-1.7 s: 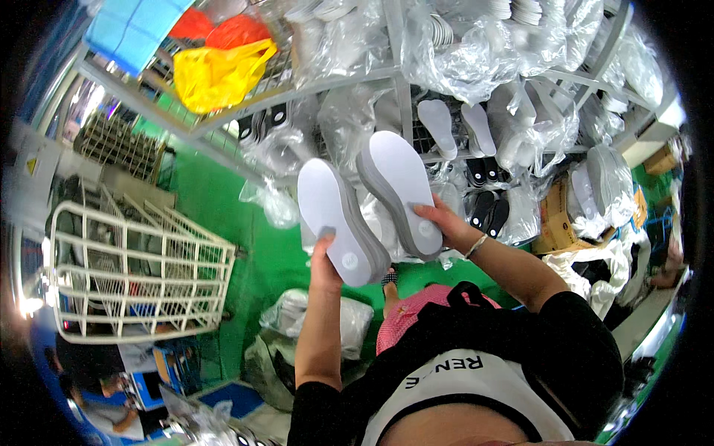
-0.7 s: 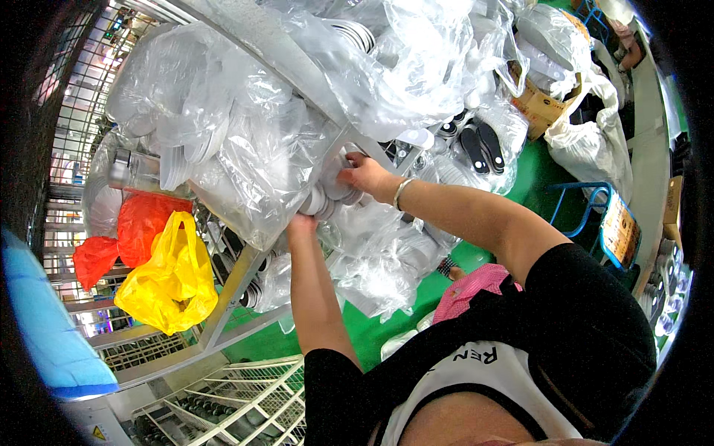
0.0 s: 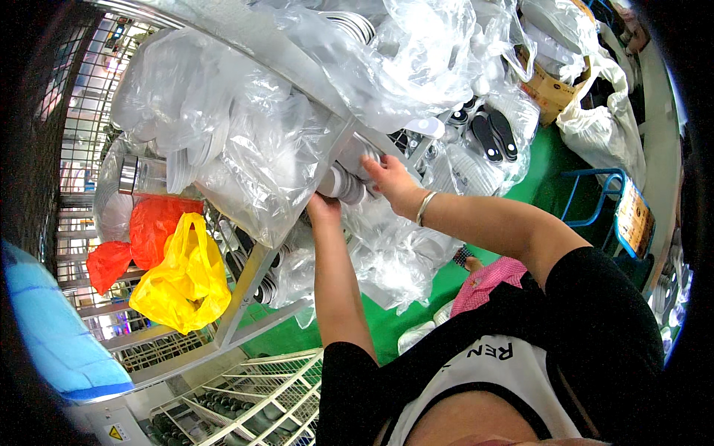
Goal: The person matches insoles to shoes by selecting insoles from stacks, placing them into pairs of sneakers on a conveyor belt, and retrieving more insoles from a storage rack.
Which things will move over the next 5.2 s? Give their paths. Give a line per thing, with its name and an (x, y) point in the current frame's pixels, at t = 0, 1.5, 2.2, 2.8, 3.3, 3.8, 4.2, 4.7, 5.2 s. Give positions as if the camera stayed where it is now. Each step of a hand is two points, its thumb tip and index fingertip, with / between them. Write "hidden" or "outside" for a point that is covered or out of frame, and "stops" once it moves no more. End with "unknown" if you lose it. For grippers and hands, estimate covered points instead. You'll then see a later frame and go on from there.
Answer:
stack of black insoles: (485, 136) (485, 136) (485, 136) (485, 136) (486, 136) (493, 131) (550, 158) (649, 216) (619, 385)
stack of black insoles: (503, 132) (503, 132) (507, 130) (507, 130) (509, 129) (523, 132) (581, 162) (662, 258) (592, 413)
left hand: (308, 173)/(316, 162) (492, 173)/(487, 177) (485, 153)/(486, 165) (481, 160)/(476, 173) (484, 157)/(491, 167) (486, 149)/(493, 155) (535, 185)/(537, 189) (634, 238)/(634, 229) (595, 388)/(597, 373)
right hand: (367, 159)/(372, 163) (545, 180)/(543, 185) (505, 156)/(507, 162) (510, 153)/(504, 161) (510, 153)/(503, 156) (526, 160)/(517, 163) (572, 198)/(562, 196) (639, 277)/(636, 268) (564, 415)/(564, 409)

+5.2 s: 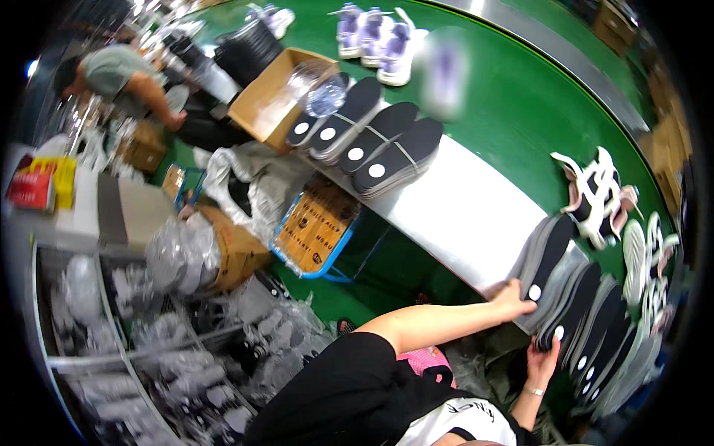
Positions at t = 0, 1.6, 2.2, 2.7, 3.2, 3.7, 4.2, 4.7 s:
clear plastic insole bag: hidden (310, 330) (307, 328) (304, 327) (304, 329) (313, 328) (342, 265) (347, 279)
thick stack of black-and-white insoles: hidden (306, 341) (304, 337) (300, 336) (303, 339) (290, 340) (282, 335) (295, 332)
thick stack of black-and-white insoles: (261, 325) (261, 325) (261, 325) (263, 321) (264, 320) (284, 312) (302, 270) (313, 293)
left hand: (529, 305)/(515, 288) (309, 349)/(308, 352) (297, 338)/(303, 334) (292, 341)/(296, 333) (297, 344)/(298, 337) (297, 344)/(305, 338) (294, 350)/(271, 345) (305, 342)/(289, 333)
right hand: (555, 336)/(549, 330) (311, 324)/(308, 318) (289, 319)/(293, 316) (287, 318)/(293, 317) (286, 317)/(293, 320) (321, 304)/(324, 306) (340, 260)/(341, 261) (348, 284)/(352, 284)

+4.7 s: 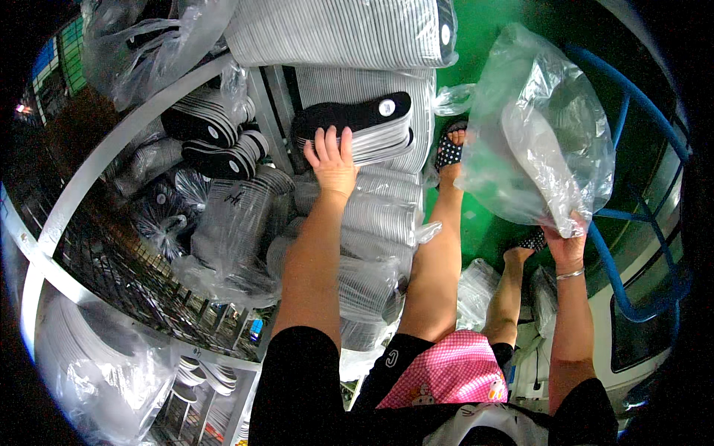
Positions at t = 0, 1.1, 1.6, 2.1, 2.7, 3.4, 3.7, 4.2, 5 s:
clear plastic insole bag: (538, 132) (527, 129) (524, 130) (520, 134) (503, 153) (482, 153) (483, 141) (487, 136) (524, 226)
thick stack of black-and-white insoles: (355, 128) (351, 136) (350, 167) stops
thick stack of black-and-white insoles: (541, 165) (519, 166) (516, 175) (493, 184) (547, 311) (502, 224) (493, 235) (500, 240) (409, 166)
left hand: (356, 155)/(341, 126) (363, 152)/(335, 128) (370, 195)/(380, 151) (396, 197)/(395, 133) (455, 204)/(456, 200) (466, 270)/(486, 234) (455, 277)/(484, 235) (448, 226)/(474, 201) (510, 304)/(504, 288)
right hand: (574, 212)/(563, 194) (559, 221)/(552, 197) (553, 220)/(550, 194) (540, 232)/(537, 194) (580, 356)/(581, 309) (531, 265)/(537, 237) (523, 253)/(518, 198) (515, 286)/(490, 235) (435, 196)/(430, 111)

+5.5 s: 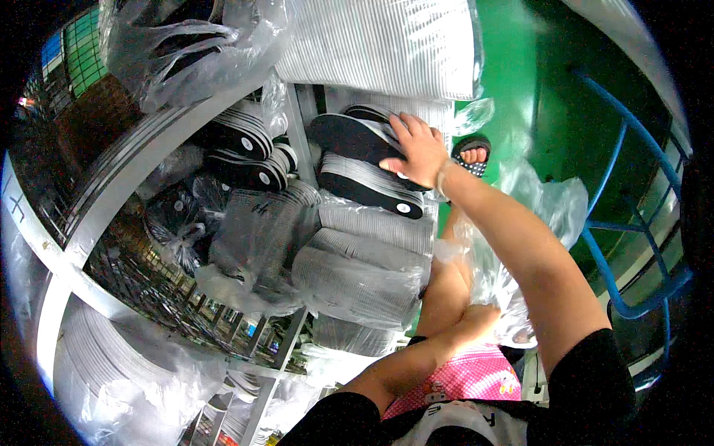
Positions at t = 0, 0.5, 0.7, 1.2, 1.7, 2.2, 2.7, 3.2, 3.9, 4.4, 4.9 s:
clear plastic insole bag: (519, 240) (512, 330) (540, 360) (559, 406) outside outside outside (402, 430) (329, 419) (317, 405) (325, 343)
thick stack of black-and-white insoles: (368, 136) (376, 152) stops
left hand: (496, 333)/(495, 318) (513, 341)/(517, 297) (519, 368)/(537, 339) (547, 401)/(552, 402) outside outside outside (380, 433)/(383, 424) (359, 400)/(359, 388) (329, 363)/(338, 359) (324, 399)/(324, 398)
right hand: (387, 167)/(393, 122) (516, 327)/(509, 320) (531, 351)/(519, 345) (534, 429)/(560, 400) outside outside (472, 443)/(458, 442) outside (322, 425)/(315, 418) (321, 405)/(313, 408) (322, 346)/(319, 341)

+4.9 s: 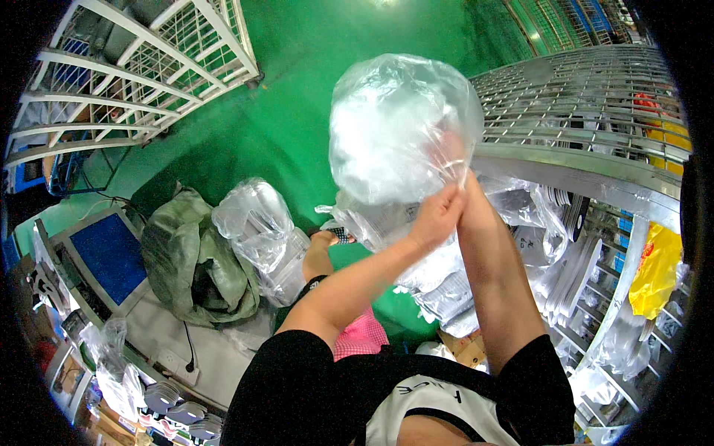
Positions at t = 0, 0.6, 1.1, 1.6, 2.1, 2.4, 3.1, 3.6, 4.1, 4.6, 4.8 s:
clear bag of plastic scraps: (399, 125) (416, 168) hidden hidden hidden hidden hidden hidden hidden hidden hidden
black and white sneaker: hidden hidden hidden outside outside outside outside outside (241, 445) (223, 438) (223, 438)
black and white sneaker: hidden hidden hidden hidden hidden hidden (135, 409) (135, 409) (135, 409) (135, 414) (119, 367)
left hand: (450, 191)/(453, 199) (383, 190)/(371, 169) (420, 320)/(425, 309) (399, 408)/(403, 402) (403, 429)/(403, 425) (404, 440)/(403, 437) outside outside outside outside outside
right hand: (417, 148)/(418, 139) (417, 241)/(418, 231) (333, 389)/(327, 384) (292, 428)/(290, 420) (319, 440)/(322, 435) (324, 440)/(325, 432) (234, 445)/(221, 441) outside (231, 440)/(227, 438) (152, 425)/(144, 418) (130, 380)/(124, 365)

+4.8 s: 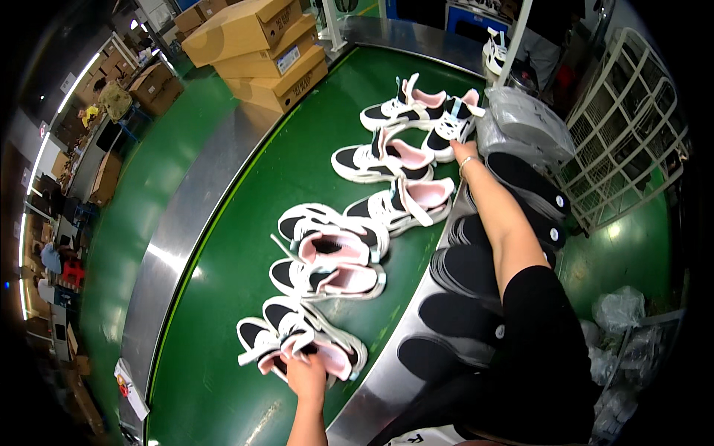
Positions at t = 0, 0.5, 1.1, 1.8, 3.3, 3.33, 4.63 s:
black and white sneaker: (273, 351) (274, 344) (288, 358) (335, 429) (355, 430) (356, 430) (365, 428)
black and white sneaker: (317, 338) (320, 331) (318, 333) (371, 412) (379, 401) stops
black and white sneaker: (452, 126) (450, 132) (445, 145) (445, 145) hidden hidden hidden
single black insole: hidden hidden (430, 341) (433, 338) (366, 408) (367, 406) (378, 423)
left hand: (311, 355)/(293, 342) (312, 354)/(298, 340) (316, 346)/(294, 347) (382, 428)/(359, 425) (362, 431)/(336, 424) (362, 431)/(336, 425) (363, 438)/(347, 425)
right hand: (448, 136)/(460, 137) (419, 124)/(416, 128) (454, 369)/(456, 341) (451, 352)/(452, 328) (383, 422)/(386, 415) (386, 420)/(388, 414) (409, 442)/(403, 433)

